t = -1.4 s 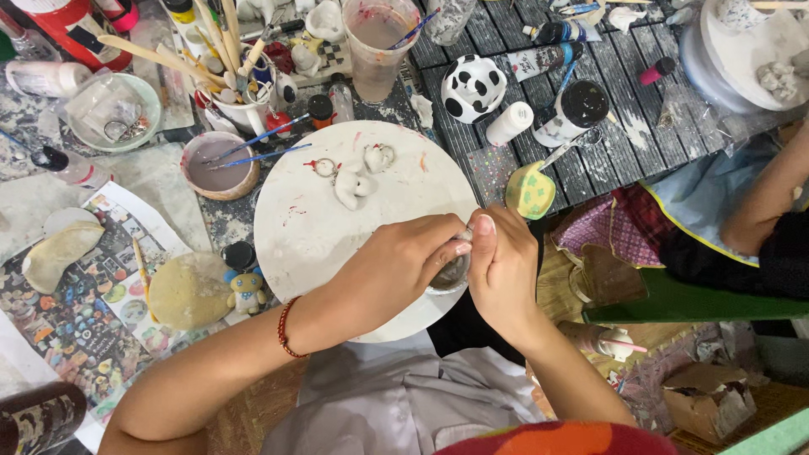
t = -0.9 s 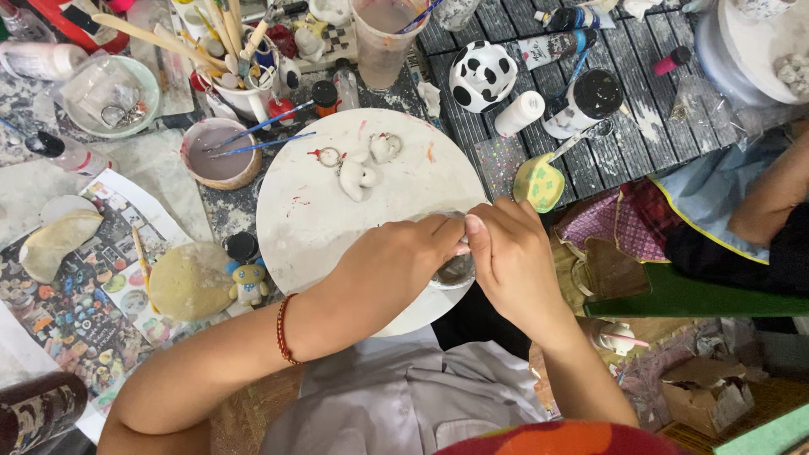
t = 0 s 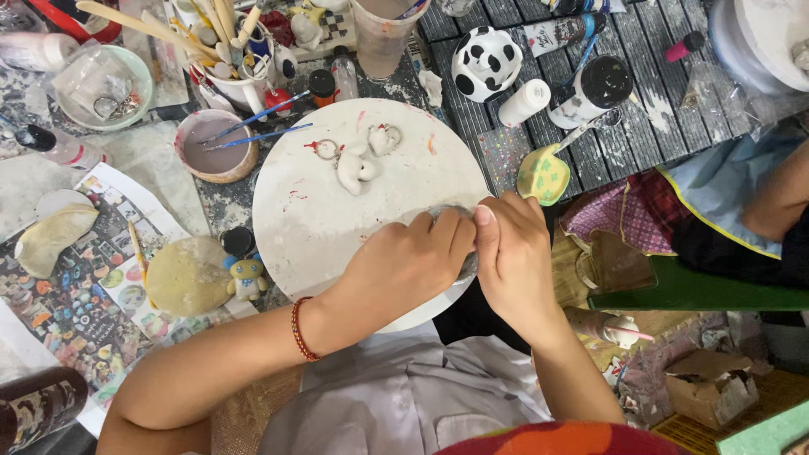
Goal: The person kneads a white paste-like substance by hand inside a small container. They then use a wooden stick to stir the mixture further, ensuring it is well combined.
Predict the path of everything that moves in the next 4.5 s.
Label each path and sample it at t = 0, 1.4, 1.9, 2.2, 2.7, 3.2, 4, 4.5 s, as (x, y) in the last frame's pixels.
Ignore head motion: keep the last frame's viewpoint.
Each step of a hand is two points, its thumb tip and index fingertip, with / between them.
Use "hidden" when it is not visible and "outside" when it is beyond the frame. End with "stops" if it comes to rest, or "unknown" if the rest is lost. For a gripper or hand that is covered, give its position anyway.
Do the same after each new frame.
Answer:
lump of white clay: hidden (466, 241) (464, 244) (461, 246) (459, 249) (457, 243) (461, 222) (472, 204)
small white cup of grey clay mixture: (455, 246) (455, 246) (455, 246) (455, 246) (455, 246) (455, 246) (464, 235) (463, 207)
left hand: (440, 240)/(442, 230) (427, 244)/(432, 234) (454, 262)/(430, 248) (437, 254)/(424, 247) (425, 252)/(430, 243) (431, 247)/(424, 243) (457, 239)/(476, 196) (461, 222)/(455, 205)
right hand: (482, 207)/(481, 235) (464, 235)/(475, 231) (461, 245)/(469, 239) (465, 250)/(469, 241) (463, 250)/(466, 244) (464, 246)/(472, 235) (469, 236)/(481, 218) (475, 224)/(487, 197)

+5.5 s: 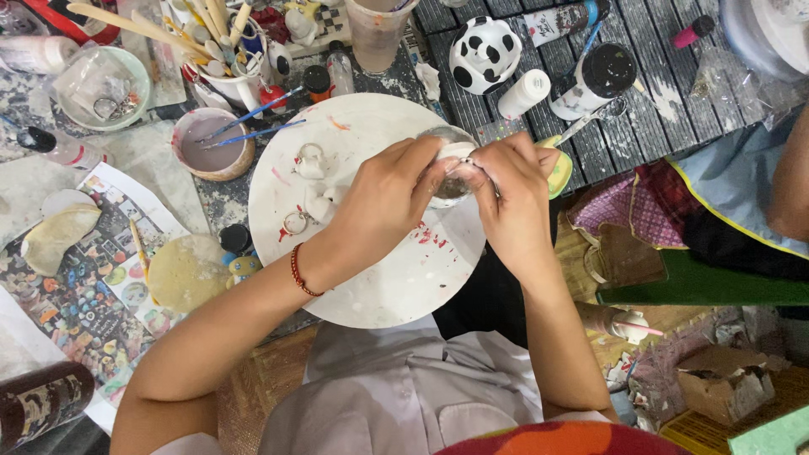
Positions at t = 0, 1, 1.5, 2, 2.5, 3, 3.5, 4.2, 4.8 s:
lump of white clay: (456, 150) (429, 118) (420, 112) (410, 105) (395, 92) (380, 87) (381, 87) (375, 83) (369, 79)
small white cup of grey clay mixture: (445, 168) (399, 140) stops
left hand: (449, 168)/(443, 152) (421, 135)/(412, 119) (418, 123)/(400, 115) (409, 118)/(397, 112) (397, 100)/(388, 100) (389, 95)/(380, 91) (390, 96)/(377, 98) (385, 91)/(374, 94) (378, 86)/(370, 86)
right hand: (459, 169)/(471, 165) (444, 140)/(450, 142) (439, 132)/(446, 127) (417, 104)/(429, 114) (408, 86)/(419, 91) (424, 119)/(414, 99) (419, 125)/(411, 111) (412, 123)/(407, 109) (404, 115)/(410, 110)

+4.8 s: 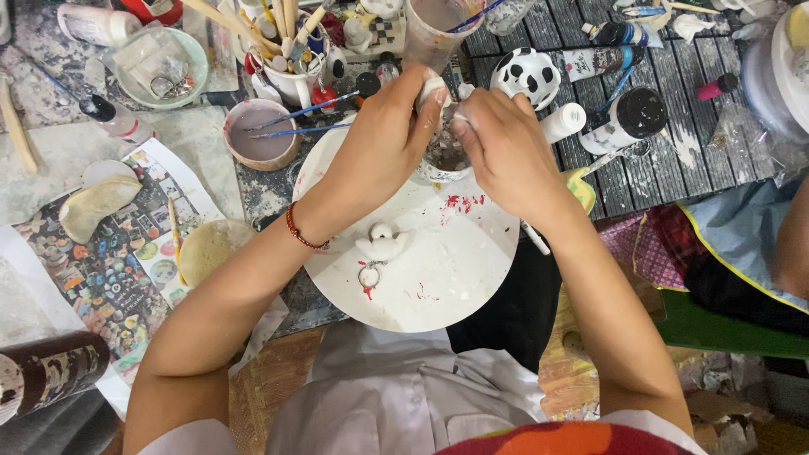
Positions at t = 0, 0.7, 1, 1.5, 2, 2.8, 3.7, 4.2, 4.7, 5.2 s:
lump of white clay: (435, 90) (451, 113) (465, 116) (458, 112) (461, 110) (456, 111) (452, 109) (438, 95) (450, 111) (453, 114)
left hand: (443, 97)/(433, 96) (448, 128)/(446, 99) (455, 134)/(457, 116) (451, 128)/(447, 120) (457, 121)/(449, 113) (450, 120)/(439, 110) (451, 121)/(449, 104) (437, 108)/(455, 56) (459, 124)/(453, 110) (449, 103)/(444, 109)
right hand: (457, 127)/(463, 123) (459, 138)/(465, 122) (469, 130)/(471, 135) (461, 120)/(468, 133) (465, 114)/(466, 126) (459, 129)/(467, 129) (456, 131)/(463, 98) (471, 118)/(464, 99) (463, 98)/(470, 123) (466, 84)/(466, 111)

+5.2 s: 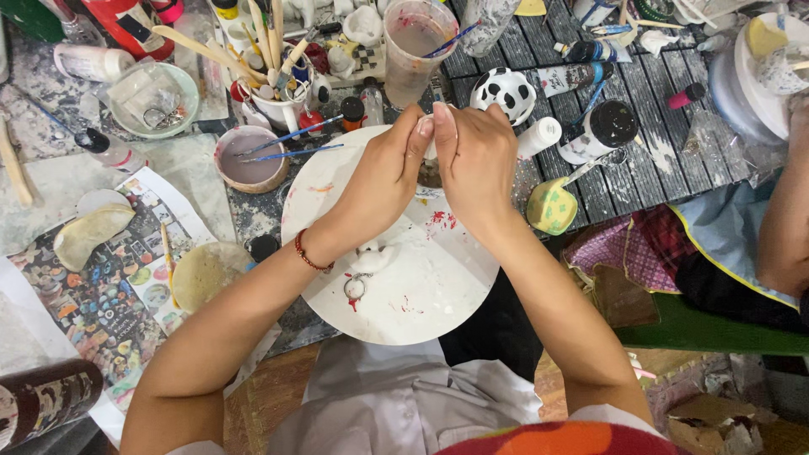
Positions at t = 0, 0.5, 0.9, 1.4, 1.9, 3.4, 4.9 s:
lump of white clay: (431, 136) (434, 141) (430, 136) (407, 110) (398, 107) (411, 234) (459, 228)
small white cup of grey clay mixture: (431, 169) (431, 169) (431, 169) (431, 169) (431, 169) (383, 289) (464, 275)
left hand: (426, 127)/(423, 132) (434, 130)/(421, 137) (434, 125)/(417, 133) (408, 106)/(396, 104) (402, 100)/(388, 106) (411, 255)/(406, 222) (461, 234)/(452, 214)
right hand: (440, 109)/(443, 133) (442, 110)/(450, 136) (440, 105)/(447, 128) (422, 138)/(438, 139) (433, 135)/(433, 129) (436, 280)/(440, 262) (465, 260)/(469, 239)

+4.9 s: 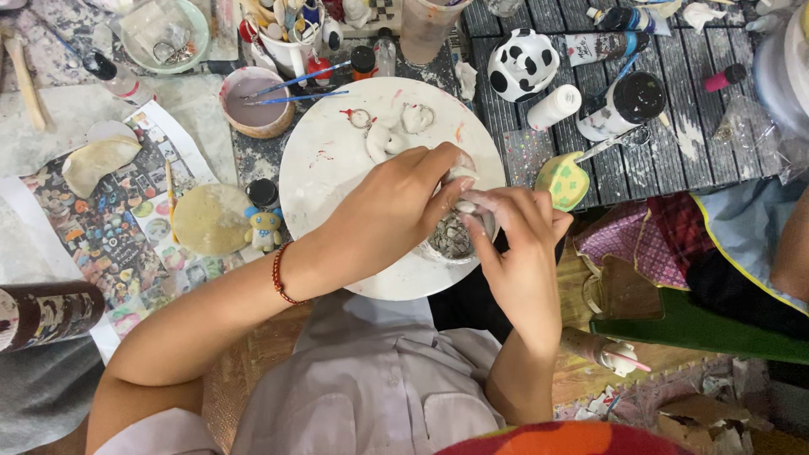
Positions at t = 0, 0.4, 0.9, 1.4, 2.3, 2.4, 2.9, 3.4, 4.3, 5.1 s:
lump of white clay: (461, 185) (485, 204) (502, 201) (484, 214) (474, 214) (478, 213) (479, 221) (477, 215) (481, 218) (468, 215)
left hand: (461, 189)/(454, 167) (479, 219)/(470, 199) (503, 202)/(494, 197) (484, 206)/(458, 209) (483, 199)/(458, 203) (482, 200)/(462, 202) (482, 207)/(472, 206) (477, 204)/(466, 201) (483, 207)/(475, 211) (468, 190)/(457, 209)
right hand: (466, 222)/(471, 199) (491, 219)/(499, 200) (503, 201)/(495, 202) (482, 215)/(491, 214) (483, 228)/(486, 212) (490, 222)/(489, 214) (477, 215)/(487, 222) (476, 216)/(484, 216) (478, 212)/(487, 221) (457, 223)/(485, 231)

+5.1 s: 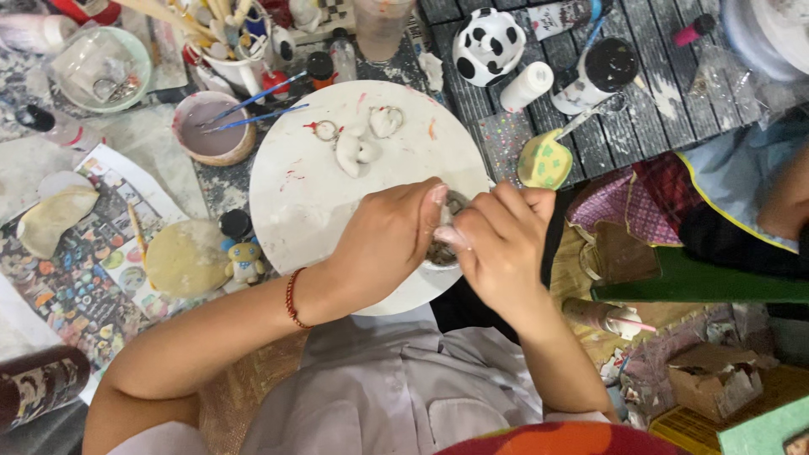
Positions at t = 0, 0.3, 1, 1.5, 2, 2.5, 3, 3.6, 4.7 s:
lump of white clay: (445, 217) (440, 211) (442, 208) (444, 214) (454, 207) (454, 208) (464, 194) (448, 192) (457, 206)
left hand: (440, 192)/(433, 212) (435, 187)/(427, 205) (437, 189)/(429, 200) (444, 195)/(429, 207) (450, 205)/(434, 203) (453, 203)/(454, 204) (467, 187)/(454, 191) (456, 192)/(435, 184) (452, 201)/(443, 205)
right hand: (434, 227)/(465, 232) (432, 221)/(455, 230) (447, 226)/(456, 221) (447, 233)/(458, 236) (455, 218)/(465, 208) (449, 202)/(458, 204) (455, 196)/(470, 189) (450, 228)/(461, 201) (458, 202)/(462, 211)

